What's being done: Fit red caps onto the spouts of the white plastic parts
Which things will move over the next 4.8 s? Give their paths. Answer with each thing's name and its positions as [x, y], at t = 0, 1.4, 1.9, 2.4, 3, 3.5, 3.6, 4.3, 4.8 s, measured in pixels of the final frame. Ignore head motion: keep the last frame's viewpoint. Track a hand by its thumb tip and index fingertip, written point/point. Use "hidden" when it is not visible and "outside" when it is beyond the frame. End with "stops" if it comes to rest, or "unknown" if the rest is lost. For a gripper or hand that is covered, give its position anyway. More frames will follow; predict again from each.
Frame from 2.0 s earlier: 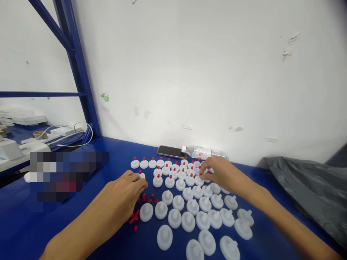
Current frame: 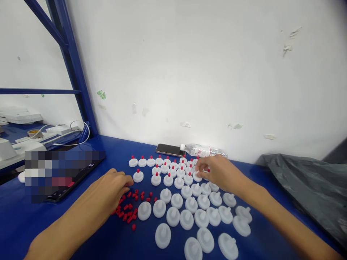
white plastic spouted lid: [198, 176] [170, 202] [200, 154] [212, 170] hidden hidden hidden hidden hidden
white plastic spouted lid: hidden hidden hidden hidden [197, 177] [196, 174] [183, 172] [162, 206] [169, 198]
left hand: [125, 185]/[129, 194] [159, 204]/[159, 213] unknown
right hand: [198, 174]/[198, 174] [156, 218]/[165, 198] [205, 161]/[194, 155] [209, 166]/[210, 168] [198, 168]/[197, 169] [192, 167]/[191, 169] [185, 170]/[186, 171] [166, 205]/[162, 194] [157, 213]/[163, 188]

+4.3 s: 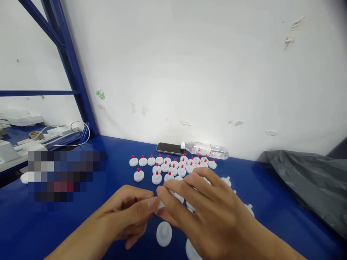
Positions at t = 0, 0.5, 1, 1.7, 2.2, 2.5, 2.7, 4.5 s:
white plastic spouted lid: [162, 204] [169, 196] [191, 155] [190, 176] hidden hidden hidden hidden
left hand: [155, 198]/[142, 226] [160, 197]/[156, 211] [137, 173]/[114, 207] [112, 186]/[114, 192] [111, 191]/[113, 196] [117, 191]/[119, 196] [121, 179]/[123, 188] [104, 192]/[112, 193]
right hand: [165, 204]/[161, 193] [157, 211]/[162, 186] [192, 161]/[187, 156] [190, 171]/[189, 173] [183, 172]/[180, 171] [172, 187]/[164, 179] [172, 184]/[166, 176] [169, 178]/[168, 179]

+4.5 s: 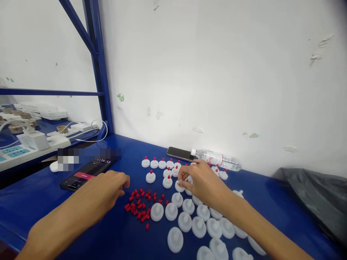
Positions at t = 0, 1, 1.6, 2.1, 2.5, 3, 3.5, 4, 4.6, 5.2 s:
white plastic spouted lid: [168, 183] [167, 183] [167, 185] [162, 178] [177, 171] [170, 187] stops
white plastic spouted lid: [168, 173] [168, 173] [168, 173] [168, 173] [168, 173] [168, 173] [168, 173] [167, 173] [165, 185] [183, 159]
right hand: [180, 183]/[180, 183] [170, 185]/[167, 188] [168, 194]/[164, 185] [175, 182]/[166, 186] [175, 173]/[168, 167] [169, 186]/[170, 188] [172, 178]/[166, 173] [166, 188]/[165, 176] [165, 192]/[167, 184] [181, 163]/[175, 155]

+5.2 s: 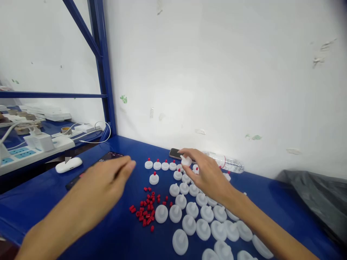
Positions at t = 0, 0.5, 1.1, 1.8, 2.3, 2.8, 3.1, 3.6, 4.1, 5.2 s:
white plastic spouted lid: [186, 160] [171, 179] hidden hidden [169, 181] stops
white plastic spouted lid: [154, 179] [154, 179] [158, 176] [157, 172] [180, 152] [152, 183] stops
white plastic spouted lid: hidden hidden hidden hidden [177, 175] [177, 175] [177, 175] [175, 175] [161, 176] [154, 170]
small red cap: hidden hidden hidden hidden hidden hidden [180, 169] [177, 170] hidden [150, 161]
left hand: [133, 163]/[122, 182] [126, 194]/[134, 202] [139, 194]/[139, 200] [152, 168]/[146, 181] [133, 158]/[123, 174] [128, 194]/[134, 198] [132, 197]/[140, 199] [143, 182]/[146, 188] [162, 180]/[161, 176] [153, 165]/[144, 191]
right hand: [185, 165]/[179, 157] [167, 175]/[170, 176] [154, 185]/[153, 179] [153, 179]/[153, 166] [175, 156]/[170, 149] [161, 176]/[160, 177] [181, 167]/[181, 168] [179, 175]/[174, 171] [167, 175]/[156, 165] [158, 170]/[155, 175]

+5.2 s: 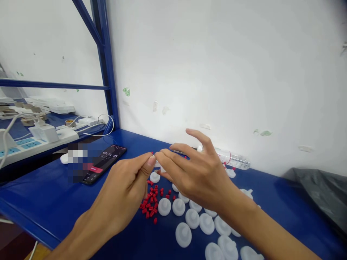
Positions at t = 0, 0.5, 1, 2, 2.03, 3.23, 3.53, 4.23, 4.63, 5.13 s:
white plastic spouted lid: [158, 163] [208, 130] [181, 166] [178, 170] stops
white plastic spouted lid: hidden hidden hidden [190, 159] [190, 159] [160, 166] [207, 137] [188, 172] stops
white plastic spouted lid: hidden hidden hidden hidden hidden hidden hidden hidden [198, 174] [190, 164]
small red cap: hidden hidden hidden [196, 154] [195, 154] [139, 154] [115, 154] hidden hidden hidden
small red cap: hidden hidden hidden hidden hidden hidden hidden hidden [199, 169] [186, 164]
left hand: [157, 158]/[148, 184] [124, 141]/[110, 169] [142, 176]/[139, 191] [147, 173]/[144, 185] [147, 171]/[144, 183] [161, 158]/[144, 179] [121, 148]/[102, 174] [136, 182]/[141, 186] [138, 185]/[145, 187] [167, 171]/[165, 178]
right hand: [163, 164]/[159, 168] [199, 134]/[199, 130] [179, 162]/[180, 163] [195, 156]/[195, 159] [195, 156]/[195, 158] [167, 161]/[163, 167] [204, 138]/[201, 135] [191, 169]/[189, 169] [203, 174]/[200, 172] [186, 165]/[187, 165]

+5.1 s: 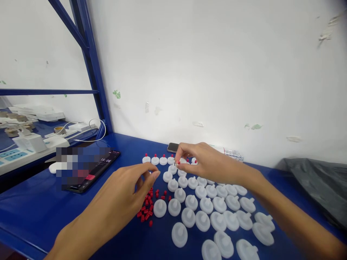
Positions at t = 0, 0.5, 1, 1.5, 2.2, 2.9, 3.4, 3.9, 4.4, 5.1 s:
white plastic spouted lid: [183, 162] [166, 173] [197, 150] [191, 171] stops
white plastic spouted lid: hidden hidden hidden hidden hidden [202, 168] [193, 165] [169, 178] [202, 132] [204, 169]
small red cap: hidden hidden hidden hidden hidden [202, 162] [184, 164] hidden hidden hidden
left hand: [159, 172]/[158, 180] [159, 173]/[153, 192] [130, 164]/[127, 175] [129, 182]/[130, 187] [129, 187]/[134, 191] unknown
right hand: [178, 164]/[179, 164] [156, 188]/[159, 174] [194, 150]/[194, 150] [192, 169]/[193, 169] [196, 169]/[195, 166] [206, 168]/[208, 167] [190, 172]/[193, 168] [159, 196]/[167, 175] [204, 136]/[193, 132] [207, 168]/[204, 166]

